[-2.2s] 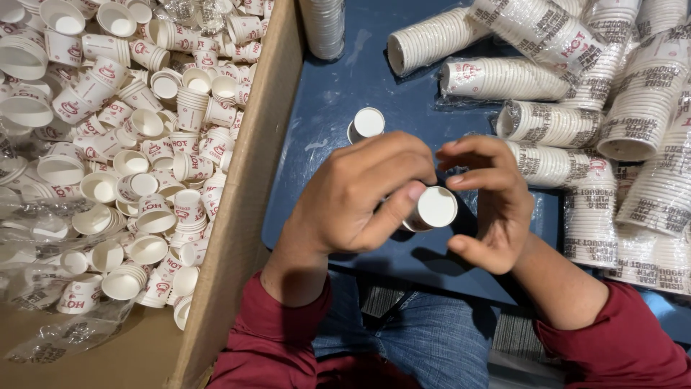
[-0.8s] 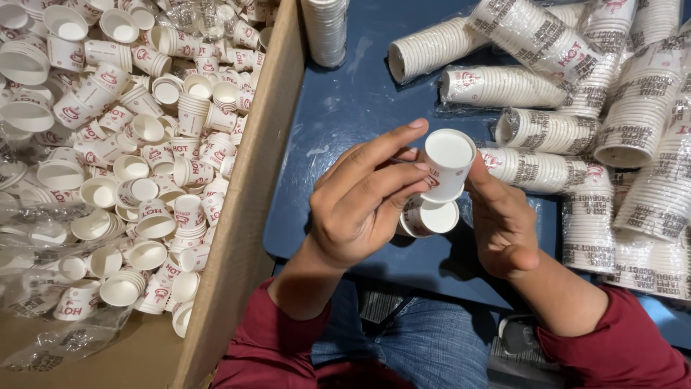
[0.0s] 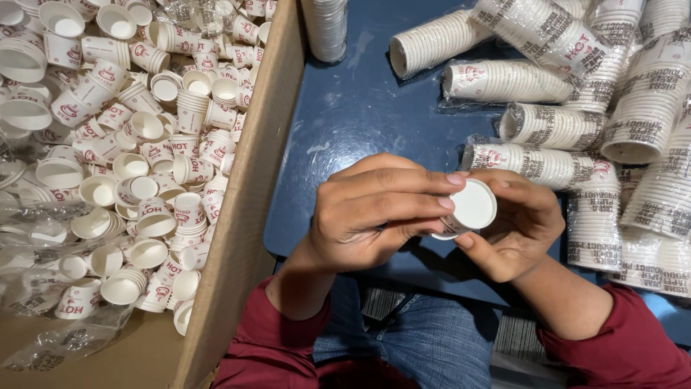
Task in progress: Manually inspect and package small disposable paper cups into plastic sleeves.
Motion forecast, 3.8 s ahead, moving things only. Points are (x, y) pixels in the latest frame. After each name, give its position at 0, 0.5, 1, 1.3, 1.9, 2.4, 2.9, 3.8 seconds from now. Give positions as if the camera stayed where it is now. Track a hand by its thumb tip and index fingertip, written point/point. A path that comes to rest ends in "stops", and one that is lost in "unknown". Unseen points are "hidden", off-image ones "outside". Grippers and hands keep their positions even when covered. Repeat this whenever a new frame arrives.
white paper cup with red print: (464, 209) (453, 213) (440, 214) (437, 215) (432, 214) (417, 209) stops
left hand: (443, 227)/(443, 205) (441, 232)/(447, 211) (430, 227)/(426, 218) (435, 238)/(423, 222) (440, 247)/(436, 192) (422, 244)/(422, 195) (411, 258)/(401, 214) (379, 298)/(335, 235)
right hand: (464, 234)/(502, 184) (446, 234)/(472, 190) (431, 237)/(455, 197) (429, 238)/(454, 178) (406, 242)/(403, 197) (404, 240)/(397, 202) (402, 253)/(402, 175) (411, 285)/(429, 222)

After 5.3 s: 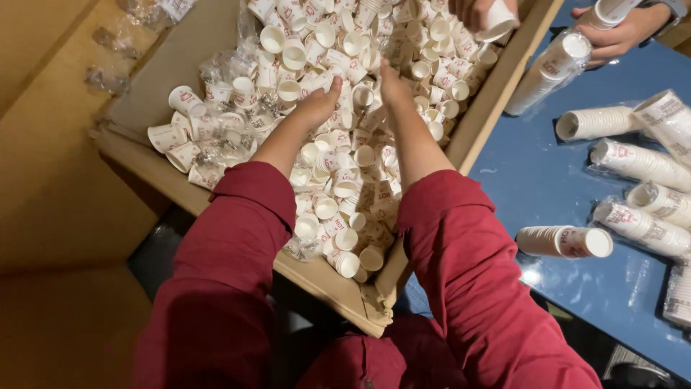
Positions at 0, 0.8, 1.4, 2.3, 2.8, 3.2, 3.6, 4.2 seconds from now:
bunch of white paper cups: hidden hidden (352, 126) (343, 119) (348, 102) (358, 57) (531, 40) (620, 146)
left hand: (340, 78)/(323, 90) (349, 105)/(342, 113) (348, 102)/(348, 121) (339, 101)/(343, 118) (341, 84)/(334, 89) (357, 64)/(347, 53) (522, 79)/(526, 36) (614, 163)/(602, 133)
right hand: (382, 58)/(390, 72) (346, 100)/(356, 126) (347, 107)/(353, 119) (345, 116)/(342, 114) (340, 96)/(342, 100) (357, 76)/(370, 74) (514, 77)/(548, 43) (614, 157)/(616, 149)

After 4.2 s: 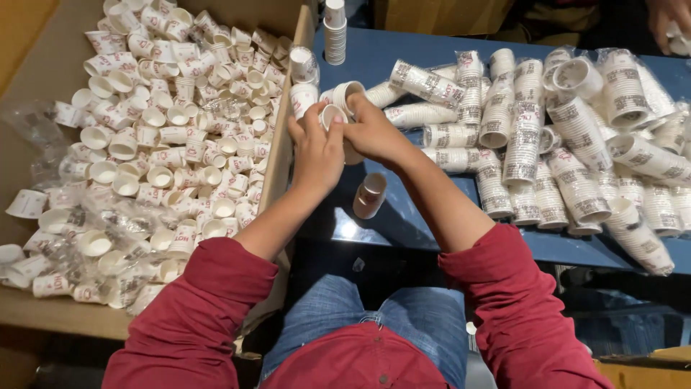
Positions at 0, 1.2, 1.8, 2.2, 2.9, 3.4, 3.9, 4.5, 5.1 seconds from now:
bunch of white paper cups: (329, 108) (317, 123) (317, 110) stops
white paper cup with red print: hidden (356, 155) (356, 155) (361, 159) (361, 155) (374, 129) (382, 137) (383, 159) (380, 159)
short stack of nested paper cups: hidden (322, 121) (335, 98) stops
left hand: (336, 121)/(322, 103) (332, 141)/(320, 115) (327, 204)/(340, 190) (325, 181)/(328, 175) (355, 161)/(353, 145) (365, 145)/(363, 126) (379, 149)/(369, 122) (371, 166)/(375, 158) (370, 165)/(372, 156)
right hand: (335, 117)/(343, 110) (335, 132)/(331, 120) (375, 130)/(375, 115) (358, 170)/(365, 149) (359, 169)/(356, 148) (385, 143)/(401, 110) (401, 153)/(405, 131) (397, 183)/(392, 165) (391, 174)/(392, 159)

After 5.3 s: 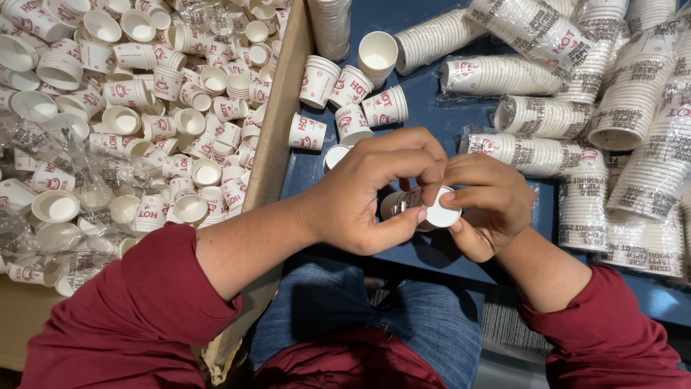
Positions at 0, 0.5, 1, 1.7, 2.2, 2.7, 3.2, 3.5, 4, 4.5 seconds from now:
white paper cup with red print: (438, 206) (424, 207) (421, 212) (421, 212) (421, 212) (421, 212) (421, 212) (421, 212) (421, 212) hidden
white paper cup with red print: (336, 158) (336, 158) hidden hidden hidden (404, 146) (434, 145) (457, 176) (453, 186) (445, 209)
left hand: (416, 214)/(417, 203) (409, 214)/(401, 204) (372, 153)/(386, 133) (359, 185)/(374, 151) (364, 185)/(379, 158) (391, 167)/(396, 152) (413, 155)/(404, 151) (434, 181)/(432, 152) (432, 197)/(445, 158) (417, 219)/(430, 208)
right hand: (446, 212)/(451, 193) (429, 214)/(432, 197) (480, 162)/(446, 115) (460, 152)/(402, 142) (456, 152)/(400, 144) (473, 158)/(432, 140) (450, 172)/(462, 135) (478, 202)/(497, 146) (472, 204)/(497, 158) (441, 231)/(475, 190)

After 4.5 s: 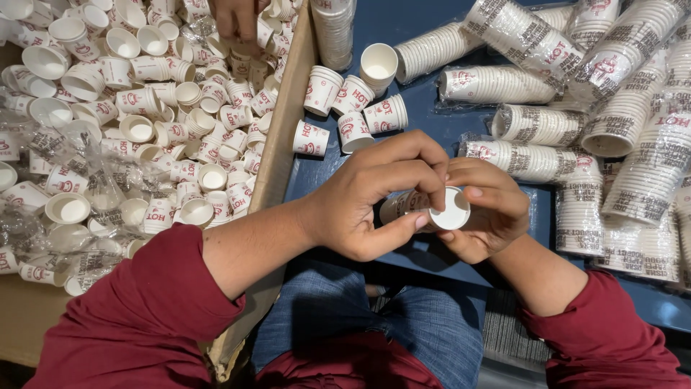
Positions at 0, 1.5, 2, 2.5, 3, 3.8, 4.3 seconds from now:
white paper cup with red print: (445, 209) (422, 211) (422, 211) (422, 211) (422, 211) (422, 211) hidden
white paper cup with red print: (355, 132) hidden hidden (384, 162) (413, 145) (441, 181) (439, 208)
left hand: (418, 218)/(430, 207) (371, 154)/(386, 114) (357, 177)/(379, 121) (370, 158)/(377, 140) (397, 139)/(388, 136) (422, 190)/(420, 164) (411, 215)/(429, 200)
right hand: (441, 231)/(475, 190) (446, 153)/(429, 128) (414, 157)/(390, 146) (435, 158)/(400, 155) (513, 243)/(437, 158) (475, 244)/(470, 193) (437, 228)/(476, 197)

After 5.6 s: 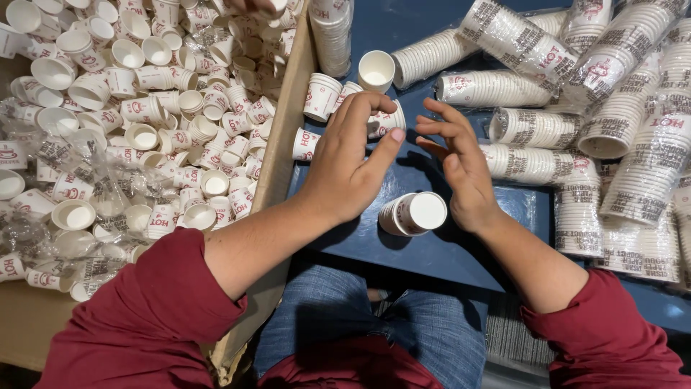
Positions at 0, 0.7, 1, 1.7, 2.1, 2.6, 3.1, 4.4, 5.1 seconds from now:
short stack of nested paper cups: (387, 120) (392, 141) (397, 150) (370, 111) (375, 112) (405, 124) (430, 160) (447, 190) (441, 211)
white paper cup with red print: hidden hidden hidden (390, 153) (398, 102) stops
left hand: (396, 132)/(389, 109) (393, 150)/(391, 118) (398, 164)/(401, 133) (376, 115)/(373, 87) (383, 117)/(370, 86) (412, 143)/(387, 95) (426, 190)/(424, 138) (437, 211)/(443, 167) (432, 210)/(434, 186)
right hand: (456, 158)/(430, 125) (410, 167)/(404, 151) (416, 164)/(419, 151) (414, 159)/(417, 152) (409, 164)/(409, 164) (471, 181)/(460, 125) (460, 241)/(459, 186) (450, 225)/(475, 171) (446, 229)/(476, 180)

